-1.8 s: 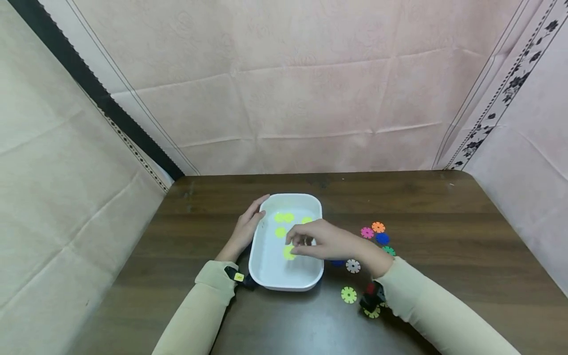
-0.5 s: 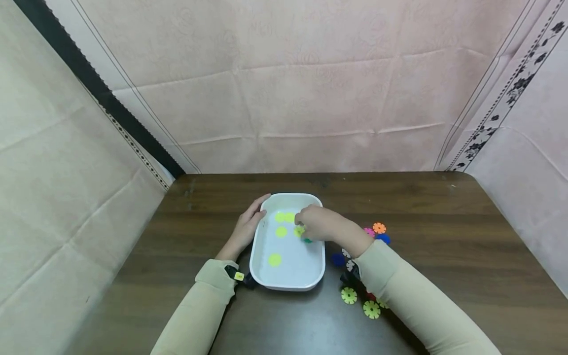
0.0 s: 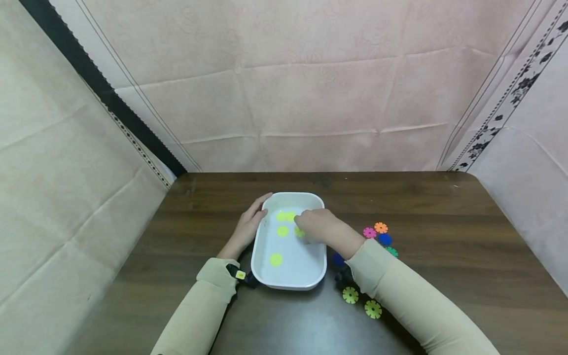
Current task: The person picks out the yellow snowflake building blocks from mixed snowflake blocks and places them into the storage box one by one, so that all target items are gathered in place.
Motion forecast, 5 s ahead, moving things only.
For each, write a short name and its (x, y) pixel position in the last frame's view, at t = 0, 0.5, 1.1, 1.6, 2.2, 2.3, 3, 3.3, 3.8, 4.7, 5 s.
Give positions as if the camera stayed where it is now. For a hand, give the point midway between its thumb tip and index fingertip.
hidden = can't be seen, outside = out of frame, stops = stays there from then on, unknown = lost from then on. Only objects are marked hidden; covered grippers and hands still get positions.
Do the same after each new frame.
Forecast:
green snowflake block: (326, 232) (345, 225) (384, 238) (400, 226) (394, 228) stops
yellow snowflake block: (351, 295) (351, 295) (351, 295) (351, 295) (351, 295) (351, 295) (350, 292) (350, 293) (343, 274) (297, 263) (297, 263)
right hand: (300, 234) (333, 224) (374, 231) (395, 219) (359, 256) (354, 271) (343, 298) (345, 297) (335, 275) (285, 254) (301, 241)

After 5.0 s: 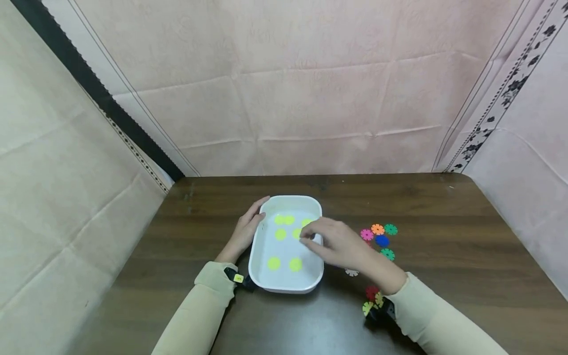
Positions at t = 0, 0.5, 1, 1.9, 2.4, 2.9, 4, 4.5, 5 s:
yellow snowflake block: (367, 309) (367, 309) (369, 306) (363, 294) (328, 255) (302, 243) (294, 243) stops
right hand: (299, 243) (365, 270) (363, 307) (357, 295) (324, 253) (295, 242) (297, 226) (338, 238) (389, 278)

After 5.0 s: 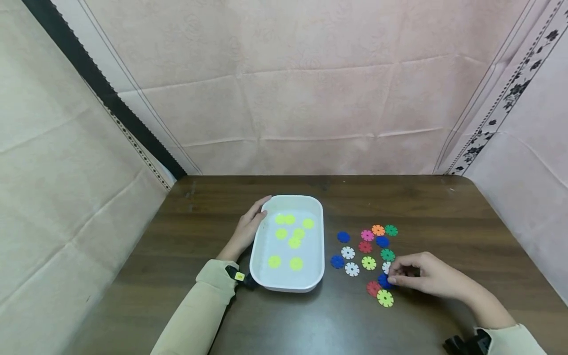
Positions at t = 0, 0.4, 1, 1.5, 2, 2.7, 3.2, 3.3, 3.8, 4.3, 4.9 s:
yellow snowflake block: (385, 298) (385, 298) (385, 294) (385, 293) (381, 284) (358, 258) (313, 244) (308, 245) (306, 251) stops
right hand: (389, 278) (390, 290) (384, 295) (385, 293) (381, 281) (358, 256) (310, 241) (305, 243) (299, 244) (337, 223) (367, 262)

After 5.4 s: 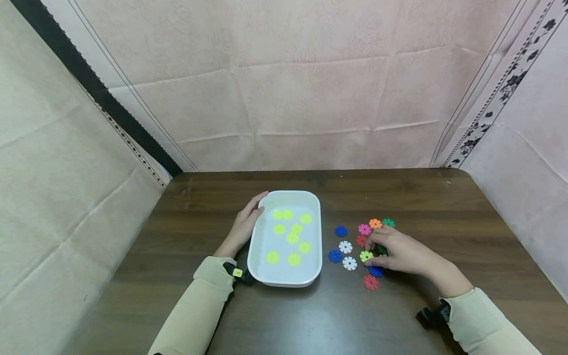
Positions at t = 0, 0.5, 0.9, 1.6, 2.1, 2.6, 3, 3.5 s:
yellow snowflake block: (367, 256) (366, 256) (366, 254) (356, 250) (343, 243) (329, 240) (305, 228) (286, 240)
right hand: (363, 259) (364, 259) (364, 255) (353, 248) (340, 242) (317, 238) (300, 232) (280, 243)

